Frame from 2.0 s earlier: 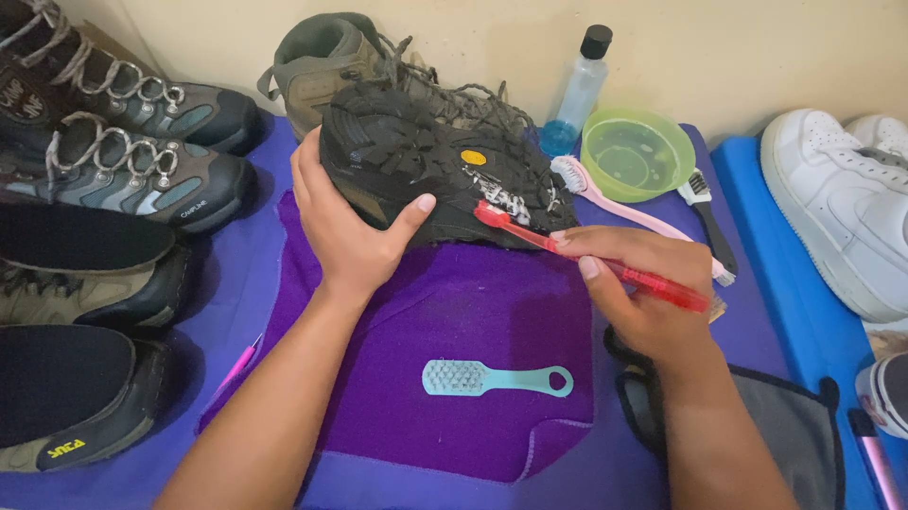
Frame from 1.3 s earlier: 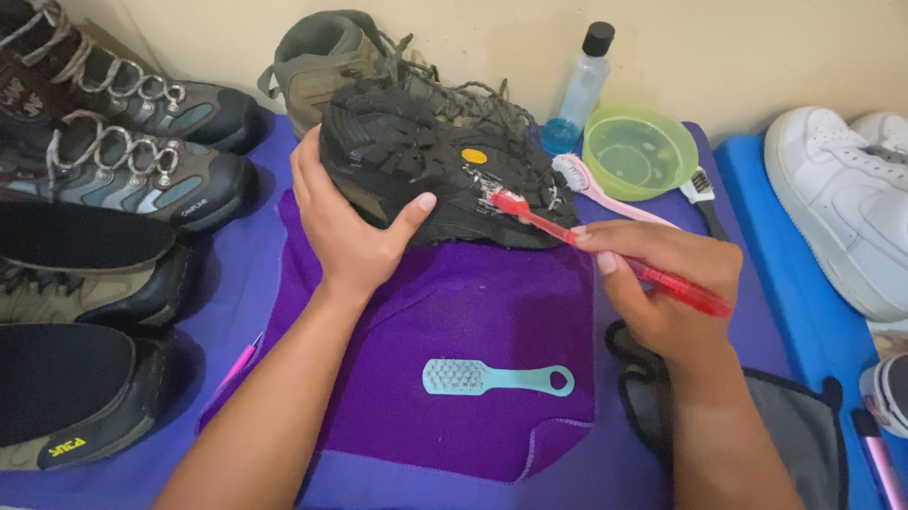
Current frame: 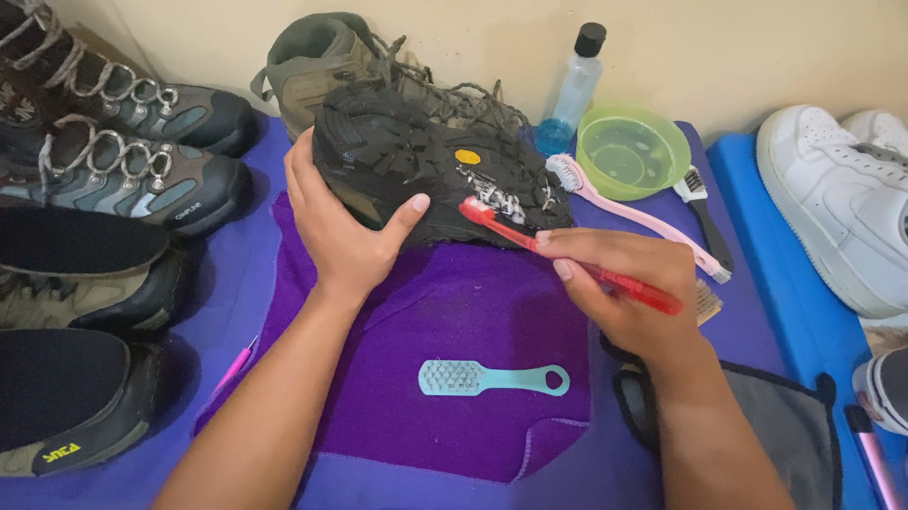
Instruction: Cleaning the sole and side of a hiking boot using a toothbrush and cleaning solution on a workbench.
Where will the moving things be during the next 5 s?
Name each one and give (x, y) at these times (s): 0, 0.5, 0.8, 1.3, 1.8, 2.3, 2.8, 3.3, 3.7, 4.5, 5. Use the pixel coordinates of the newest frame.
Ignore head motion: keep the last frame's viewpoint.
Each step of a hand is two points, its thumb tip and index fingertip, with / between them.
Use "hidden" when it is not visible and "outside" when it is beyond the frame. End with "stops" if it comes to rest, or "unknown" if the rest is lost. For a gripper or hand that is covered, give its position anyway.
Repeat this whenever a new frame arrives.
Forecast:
red toothbrush: (570, 256) (580, 259) (603, 270) (593, 269) (622, 277) (598, 244) (625, 247) (622, 243) (634, 239) (622, 245) (635, 237)
left hand: (422, 193)/(320, 132) (422, 194)/(320, 133) (422, 192)/(319, 132) (421, 193)/(319, 133) (422, 193)/(320, 133) (423, 201)/(319, 137) (425, 211)/(317, 144) (424, 217)/(319, 148) stops
right hand: (561, 263)/(545, 251) (566, 262)/(551, 250) (583, 255)/(564, 259) (580, 260)/(565, 258) (603, 253)/(584, 267) (580, 237)/(583, 221) (601, 233)/(602, 223) (605, 231)/(600, 224) (613, 225)/(609, 218) (600, 237)/(597, 226) (615, 229)/(612, 219)

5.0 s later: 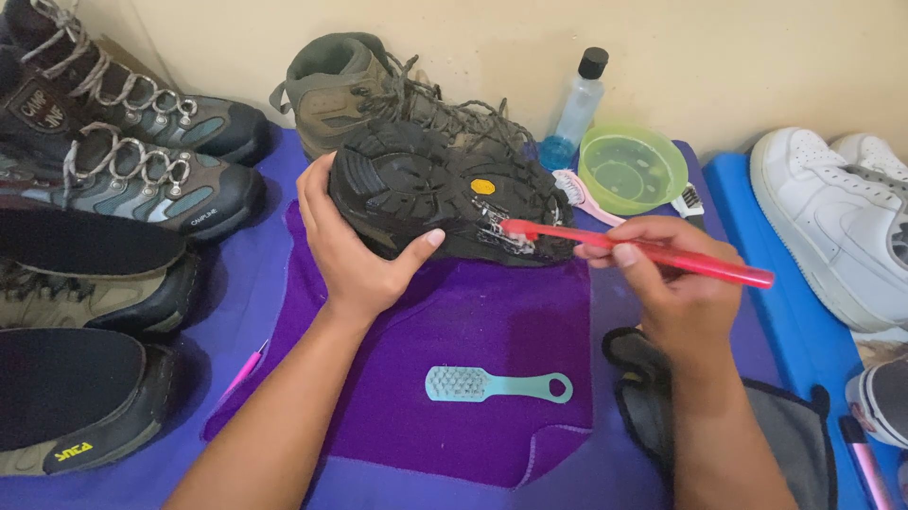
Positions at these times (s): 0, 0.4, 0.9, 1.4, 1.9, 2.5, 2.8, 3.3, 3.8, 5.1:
red toothbrush: (636, 249) (640, 249) (650, 248) (644, 249) (636, 232) (610, 235) (614, 235) (557, 283) (549, 317) (549, 317)
gray cloth with black trim and yellow underside: (755, 441) (755, 441) (755, 441) (755, 441) (755, 441) (755, 441) (755, 441) (755, 441) (755, 441) (680, 446)
right hand: (617, 241)/(615, 232) (622, 240)/(620, 237) (632, 238)/(627, 232) (628, 239)/(622, 236) (632, 228)/(625, 226) (620, 233)/(597, 225) (624, 230)/(601, 223) (555, 267)/(561, 279) (589, 314)/(629, 327) (665, 433)/(682, 365)

